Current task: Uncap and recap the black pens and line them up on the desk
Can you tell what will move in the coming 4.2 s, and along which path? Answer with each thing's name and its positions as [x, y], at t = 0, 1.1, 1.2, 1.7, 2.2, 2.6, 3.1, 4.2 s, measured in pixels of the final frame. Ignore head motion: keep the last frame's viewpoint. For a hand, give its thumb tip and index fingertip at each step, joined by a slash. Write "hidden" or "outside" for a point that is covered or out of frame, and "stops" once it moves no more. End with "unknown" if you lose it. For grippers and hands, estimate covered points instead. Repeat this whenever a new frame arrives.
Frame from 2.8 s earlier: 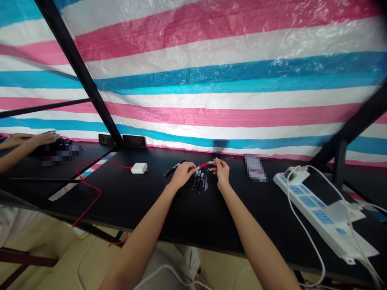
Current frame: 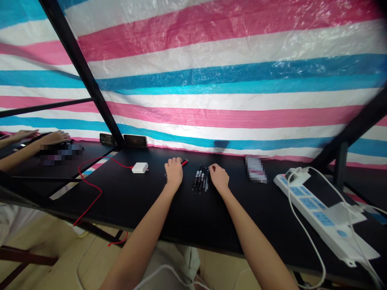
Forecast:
black pen: [196, 179] [191, 168] [191, 168] [192, 167] [195, 167] stops
thin pen refill: [204, 184] [204, 184] [204, 184] [204, 184] [208, 170] [211, 169] [213, 165] [216, 165]
left hand: [181, 165]/[181, 162] [191, 171]/[189, 167] [191, 170]/[188, 169] [190, 170]/[188, 172] [194, 170]/[192, 172] [196, 171]/[194, 172] [197, 171]/[195, 172] [197, 169]/[197, 169]
right hand: [212, 168]/[210, 170] [215, 173]/[217, 171] [217, 173]/[218, 172] [214, 172]/[216, 172] [206, 167]/[202, 169] [212, 161]/[205, 167] [212, 161]/[209, 162] [223, 161]/[214, 163]

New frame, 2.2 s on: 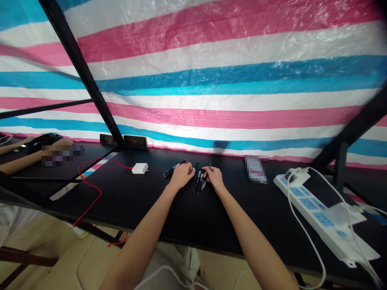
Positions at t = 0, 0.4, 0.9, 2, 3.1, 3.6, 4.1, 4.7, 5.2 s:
thin pen refill: [208, 171] [210, 169] [212, 165] [215, 165] [218, 166] [219, 166] [219, 166] [219, 165] hidden
right hand: [206, 167]/[202, 169] [212, 162]/[204, 167] [212, 161]/[208, 162] [223, 161]/[213, 164] [229, 163]/[218, 165] [230, 163]/[220, 165] [229, 161]/[219, 164] [227, 159]/[217, 163] [213, 159]/[207, 163]

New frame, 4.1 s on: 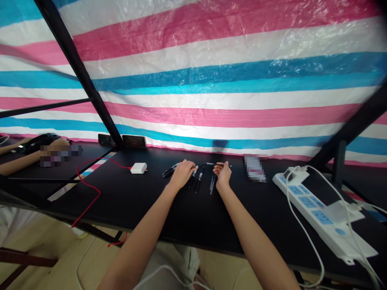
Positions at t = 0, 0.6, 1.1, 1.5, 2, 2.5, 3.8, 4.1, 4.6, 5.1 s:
black pen: [197, 168] [197, 168] [197, 165] [192, 162] [185, 166] hidden hidden hidden hidden hidden
black pen: [192, 179] [192, 179] [192, 179] [192, 179] [192, 179] [192, 179] [191, 171] [192, 166] stops
thin pen refill: [213, 185] [213, 185] [213, 185] [213, 185] [213, 185] [210, 178] [207, 169] [209, 172] [212, 164] [213, 163]
left hand: [196, 168]/[195, 169] [196, 168]/[195, 169] [195, 166]/[195, 166] [191, 165]/[191, 165] [185, 167]/[183, 167] [187, 166]/[186, 163] [193, 173]/[190, 174] [194, 169]/[191, 170] [194, 166]/[195, 164] [195, 168]/[197, 167]
right hand: [228, 160]/[218, 163] [226, 158]/[217, 162] [212, 158]/[206, 162] [212, 173]/[215, 176] [209, 175]/[209, 177] [210, 173]/[212, 168] [207, 162]/[204, 167] [210, 160]/[211, 168] [219, 157]/[208, 161] [212, 160]/[209, 160]

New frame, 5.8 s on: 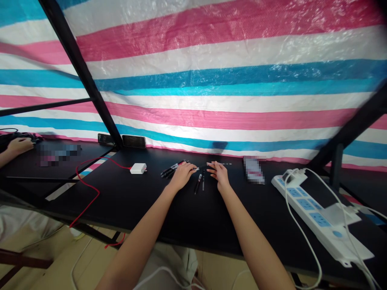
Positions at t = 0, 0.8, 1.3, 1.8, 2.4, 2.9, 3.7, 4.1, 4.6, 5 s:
black pen: [197, 168] [197, 164] [194, 165] [183, 167] hidden hidden hidden hidden hidden hidden
black pen: [198, 184] [198, 184] [198, 184] [198, 184] [197, 181] [195, 173] [196, 168] stops
thin pen refill: [203, 183] [203, 183] [203, 183] [203, 183] [202, 183] [208, 174] [215, 163] stops
left hand: [196, 171]/[198, 170] [194, 167]/[196, 165] [193, 167]/[193, 165] [184, 168]/[182, 169] [199, 177]/[199, 173] [194, 174]/[193, 173] [194, 169]/[194, 169] stops
right hand: [215, 161]/[212, 162] [205, 165]/[204, 164] [204, 174]/[205, 177] [204, 176]/[204, 176] [202, 177]/[204, 176] [211, 175]/[211, 173] [213, 161]/[208, 169] [206, 165]/[205, 166] [211, 162]/[209, 163] [210, 162]/[208, 163]

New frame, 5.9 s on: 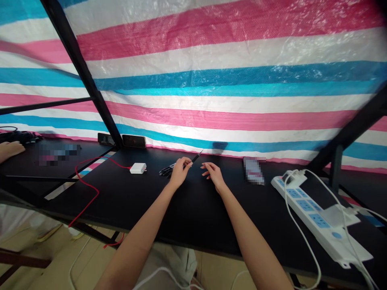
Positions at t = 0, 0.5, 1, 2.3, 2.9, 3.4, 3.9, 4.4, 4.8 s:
black pen: [192, 162] [191, 167] [184, 167] hidden hidden hidden hidden hidden hidden
left hand: [191, 164]/[191, 163] [191, 169]/[190, 169] [185, 169]/[185, 168] [194, 175]/[194, 175] [194, 175]/[194, 175] [194, 175]/[194, 175] [195, 175]/[194, 175] [191, 172]/[192, 168] [185, 168]/[181, 164]
right hand: [206, 164]/[202, 165] [211, 164]/[207, 165] [209, 165]/[205, 167] [205, 169]/[201, 171] [204, 169]/[200, 172] stops

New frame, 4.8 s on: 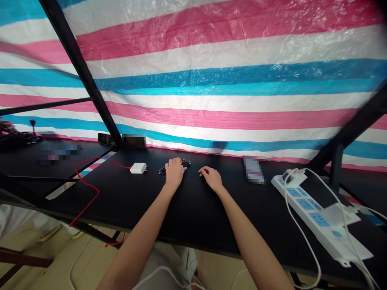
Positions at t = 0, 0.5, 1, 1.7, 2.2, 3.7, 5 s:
black pen: hidden [184, 166] [192, 165] [197, 170] [195, 168] [193, 184] [193, 184]
thin pen refill: hidden hidden hidden hidden [210, 165] [199, 179] [194, 183]
black pen: hidden hidden hidden hidden hidden [183, 165] [198, 167]
left hand: [185, 168]/[181, 164] [184, 168]/[181, 166] [192, 168]/[189, 167] [197, 172]/[195, 171] [195, 170]/[192, 170] [182, 168]/[180, 167] [198, 170]/[193, 173]
right hand: [203, 170]/[199, 173] [203, 170]/[199, 173] [202, 169]/[199, 172] [206, 163]/[200, 164] [226, 160]/[218, 161] [200, 173]/[197, 169] [203, 164]/[197, 166]

